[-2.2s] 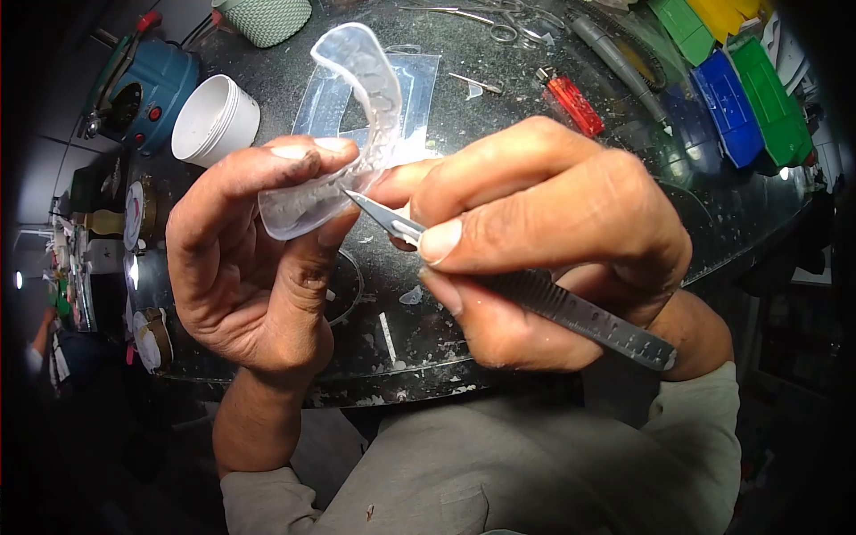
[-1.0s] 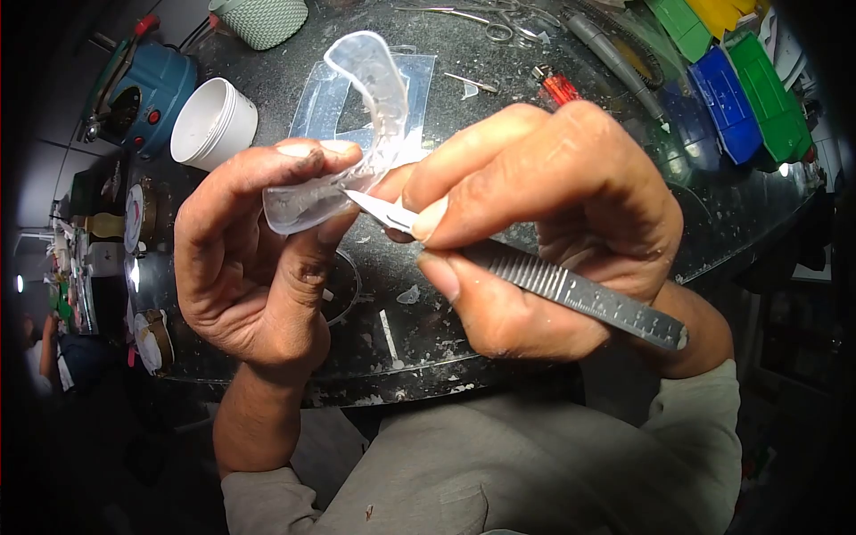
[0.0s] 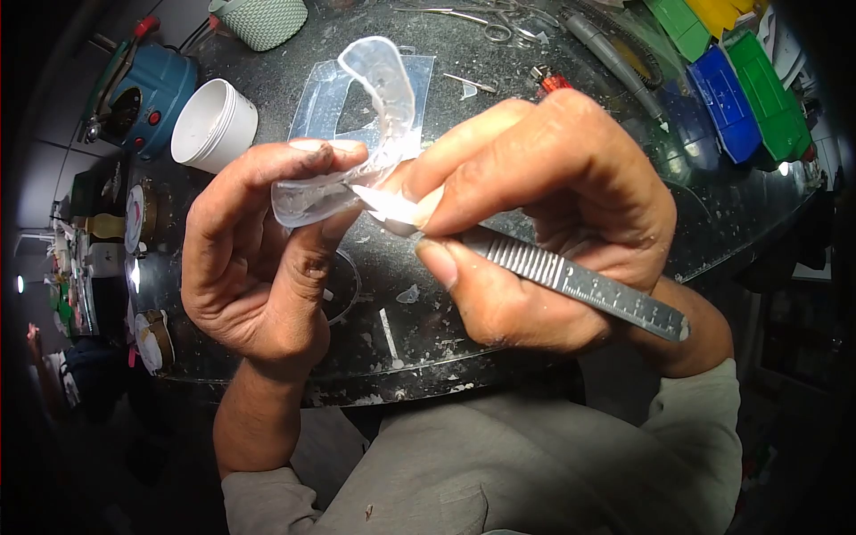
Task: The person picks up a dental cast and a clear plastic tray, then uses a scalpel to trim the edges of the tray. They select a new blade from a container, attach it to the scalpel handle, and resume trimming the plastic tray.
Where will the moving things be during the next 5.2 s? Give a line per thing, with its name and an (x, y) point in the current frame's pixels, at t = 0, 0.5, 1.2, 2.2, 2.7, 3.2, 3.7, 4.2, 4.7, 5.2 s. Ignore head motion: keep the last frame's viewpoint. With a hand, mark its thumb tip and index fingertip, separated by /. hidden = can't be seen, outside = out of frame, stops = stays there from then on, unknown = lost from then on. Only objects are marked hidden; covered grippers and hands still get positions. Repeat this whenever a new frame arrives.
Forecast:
clear plastic dental tray: (383, 158) (382, 159) (368, 150) (367, 149) (372, 147) (355, 136) (340, 138) (355, 168) (354, 153) (348, 152)
metal scalpel: (524, 261) (524, 266) (523, 266) (527, 267) (529, 272) (498, 224) (541, 203) (524, 192) (554, 166) (499, 217)
left hand: (335, 233)/(282, 147) (336, 240)/(278, 150) (337, 221)/(266, 154) (348, 221)/(277, 160) (354, 221)/(292, 165) (340, 205)/(280, 143) (325, 183)/(300, 122) (326, 203)/(344, 123) (316, 180)/(326, 120) (292, 186)/(310, 96)
right hand: (431, 261)/(430, 218) (432, 267)/(431, 227) (440, 256)/(440, 211) (440, 263)/(441, 221) (441, 259)/(439, 228) (422, 227)/(397, 179) (450, 243)/(409, 181) (432, 201)/(409, 141) (498, 161)/(461, 27) (424, 201)/(438, 162)

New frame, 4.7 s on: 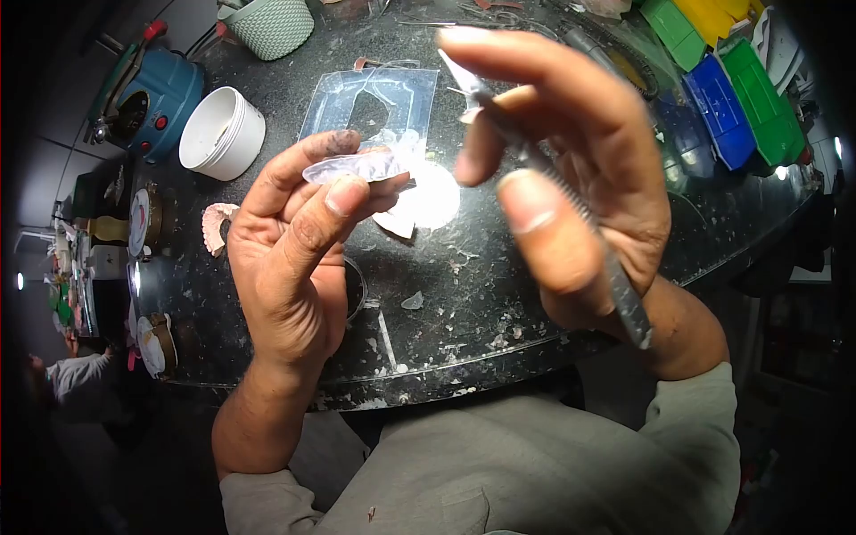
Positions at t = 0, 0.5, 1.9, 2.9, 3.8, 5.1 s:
metal scalpel: (552, 181) (503, 226) (509, 244) (511, 240) (516, 250) (520, 245)
left hand: (332, 190)/(339, 133) (310, 195)/(325, 110) (325, 191)/(329, 134) (335, 203)/(324, 139) (351, 211)/(302, 130) (360, 214)/(304, 141)
right hand: (502, 175)/(473, 57) (435, 211)/(450, 176) (441, 215)/(452, 193) (433, 220)/(452, 193) (438, 220)/(455, 199) (440, 218)/(458, 197)

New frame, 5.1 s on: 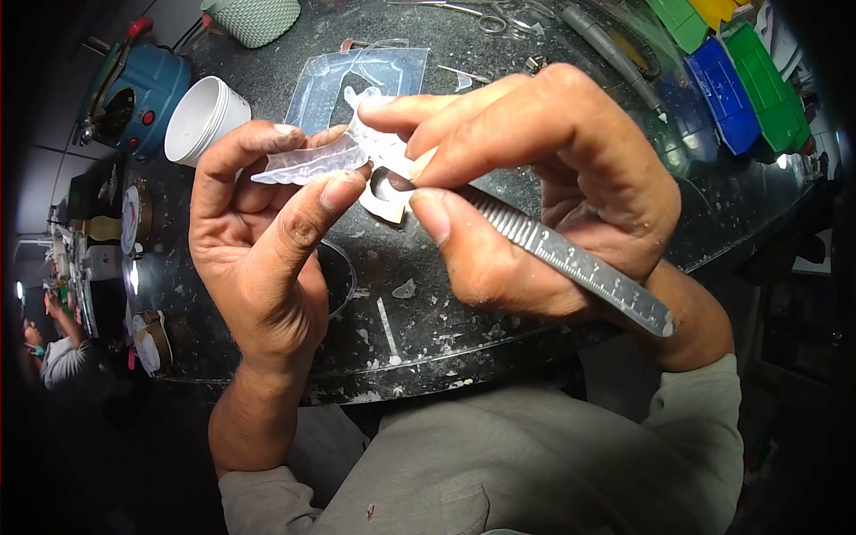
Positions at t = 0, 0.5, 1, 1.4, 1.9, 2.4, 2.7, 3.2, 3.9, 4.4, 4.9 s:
metal scalpel: (516, 227) (501, 236) (490, 233) (459, 271) (467, 276) (455, 275) (455, 277) (470, 280) (457, 278) (464, 281) (469, 285)
left hand: (339, 198)/(277, 122) (340, 196)/(282, 125) (325, 186)/(275, 117) (330, 199)/(278, 128) (328, 210)/(280, 134) (322, 195)/(279, 129) (333, 203)/(285, 136) (339, 211)/(284, 143) (329, 201)/(277, 140) (337, 211)/(282, 151) (345, 208)/(276, 143)
right hand: (424, 198)/(442, 173) (416, 215)/(430, 187) (415, 219)/(418, 167) (413, 273)/(388, 213) (401, 267)/(406, 225) (391, 266)/(401, 221) (390, 273)/(380, 232) (402, 272)/(399, 235) (396, 260)/(394, 222) (397, 275)/(394, 233) (391, 282)/(392, 231)

